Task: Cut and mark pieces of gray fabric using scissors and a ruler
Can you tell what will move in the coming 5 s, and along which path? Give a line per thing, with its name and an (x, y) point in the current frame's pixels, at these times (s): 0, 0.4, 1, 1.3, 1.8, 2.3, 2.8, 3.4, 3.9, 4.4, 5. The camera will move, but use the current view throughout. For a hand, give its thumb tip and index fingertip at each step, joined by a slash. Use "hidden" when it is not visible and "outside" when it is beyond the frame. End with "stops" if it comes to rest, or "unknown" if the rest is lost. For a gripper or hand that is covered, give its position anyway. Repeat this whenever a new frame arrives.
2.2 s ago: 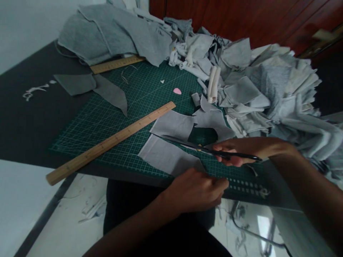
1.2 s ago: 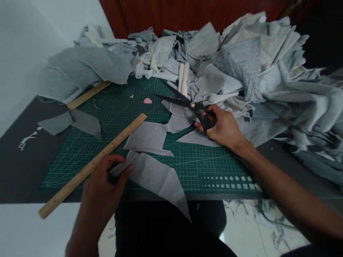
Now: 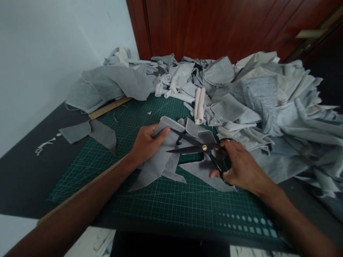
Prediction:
black tailor scissors: (205, 148) (207, 143) (209, 143) (208, 144) (206, 145) (206, 144) (212, 139) (205, 151) (207, 142) (212, 136) (210, 138)
pointed gray fabric piece with hem: (160, 153) (163, 156) (166, 161) (166, 163) (165, 166) (165, 165) (167, 161) (171, 142) (175, 151) (179, 148) (175, 150)
left hand: (169, 130)/(165, 140) (171, 130)/(167, 141) (176, 135)/(175, 141) (176, 138)/(179, 141) (177, 140)/(181, 142) (178, 140)/(181, 141) (178, 137)/(174, 146) (159, 119)/(178, 123) (171, 128)/(186, 136) (173, 126)/(185, 134) (172, 130)/(178, 132)
right hand: (206, 170)/(216, 150) (204, 166)/(216, 150) (207, 168)/(220, 153) (205, 169)/(220, 154) (205, 169)/(219, 155) (206, 168)/(219, 155) (207, 166)/(221, 152) (210, 164)/(216, 156) (215, 157)/(220, 146) (218, 152)/(223, 143) (213, 157)/(221, 151)

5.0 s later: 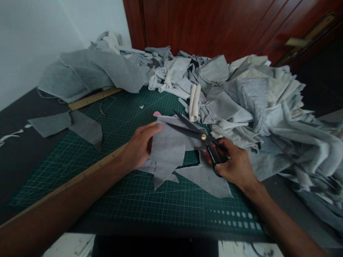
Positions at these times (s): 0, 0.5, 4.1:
black tailor scissors: (204, 136) (203, 137) (194, 162)
pointed gray fabric piece with hem: (168, 148) (170, 152) (163, 153)
left hand: (166, 126)/(172, 128) (168, 133)/(160, 145) (159, 129)/(157, 145)
right hand: (207, 156)/(214, 149) (207, 156)/(215, 149) (231, 197)/(204, 193)

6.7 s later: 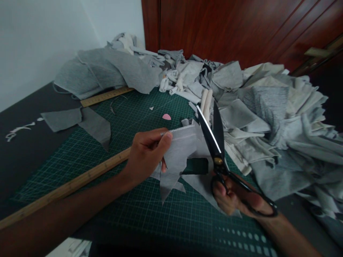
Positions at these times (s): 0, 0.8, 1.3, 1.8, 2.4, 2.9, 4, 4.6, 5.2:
black tailor scissors: (219, 161) (218, 152) (216, 152) (215, 153) (212, 153) (211, 154) (207, 152) (215, 147) (216, 149)
left hand: (174, 137)/(165, 155) (173, 134)/(169, 153) (181, 141)/(170, 153) (171, 137)/(167, 155) (175, 138)/(169, 155) (175, 139)/(167, 159) (168, 132)/(165, 152) (174, 132)/(174, 140) (172, 131)/(170, 148)
right hand: (261, 205)/(216, 197) (223, 174)/(229, 168) (223, 173)/(227, 166) (221, 174)/(226, 167) (219, 175)/(225, 167) (218, 174)/(223, 168) (206, 178)/(216, 175) (217, 170)/(225, 166) (225, 170)/(230, 163)

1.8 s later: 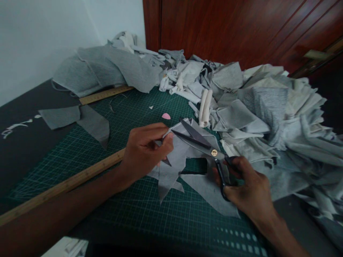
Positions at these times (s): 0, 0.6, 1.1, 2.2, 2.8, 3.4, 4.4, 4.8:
black tailor scissors: (214, 153) (211, 153) (210, 154) (207, 152) (214, 147) (216, 149) stops
pointed gray fabric piece with hem: (176, 158) (177, 155) (177, 156) (176, 152) (176, 151) (176, 155) stops
left hand: (170, 136)/(166, 154) (175, 137)/(168, 154) (174, 138)/(166, 158) (168, 131)/(164, 151) (173, 131)/(174, 139) (171, 130)/(169, 148) (174, 133)/(170, 149) (173, 136)/(167, 153)
right hand: (220, 174)/(225, 167) (218, 175)/(224, 168) (217, 175)/(222, 168) (205, 178)/(215, 175) (216, 170)/(224, 166) (224, 170)/(229, 164) (231, 173)/(232, 165) (224, 172)/(228, 166)

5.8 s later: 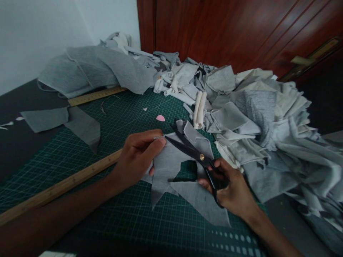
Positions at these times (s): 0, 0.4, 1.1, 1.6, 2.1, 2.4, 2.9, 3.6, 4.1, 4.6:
black tailor scissors: (202, 157) (202, 159) (201, 158) (201, 159) (199, 160) (218, 150) (203, 162) stops
left hand: (166, 139)/(157, 158) (164, 142)/(152, 160) (163, 139)/(157, 158) (164, 139)/(152, 160) (164, 137)/(155, 155) (167, 140)/(151, 158) (162, 139)/(155, 159) (164, 143)/(165, 160) (163, 145)/(165, 161) (164, 146)/(162, 163)
right hand: (199, 180)/(212, 173) (200, 184)/(212, 176) (196, 183)/(210, 176) (197, 180)/(210, 176) (212, 178)/(213, 185) (211, 170)/(225, 180) (201, 182)/(217, 180) (204, 180)/(217, 183) (213, 177)/(219, 181) (218, 178)/(219, 182)

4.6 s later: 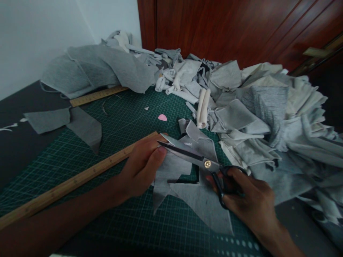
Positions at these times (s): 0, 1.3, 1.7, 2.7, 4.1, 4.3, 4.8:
black tailor scissors: (207, 164) (214, 158) (209, 159) (208, 161) (209, 156) (216, 155) (213, 153)
pointed gray fabric piece with hem: (169, 168) (172, 160) (171, 160) (171, 163) (173, 161) (172, 159) (170, 157)
left hand: (166, 147)/(164, 166) (172, 139)/(163, 157) (171, 138)/(173, 135) (172, 140)/(171, 142) (174, 138)/(174, 142) (172, 137)/(171, 138) (168, 133)/(171, 135)
right hand: (223, 181)/(224, 185) (209, 179)/(226, 185) (211, 178)/(223, 186) (223, 183)/(223, 186) (220, 177)/(226, 188) (215, 175)/(225, 180) (222, 174)/(226, 176)

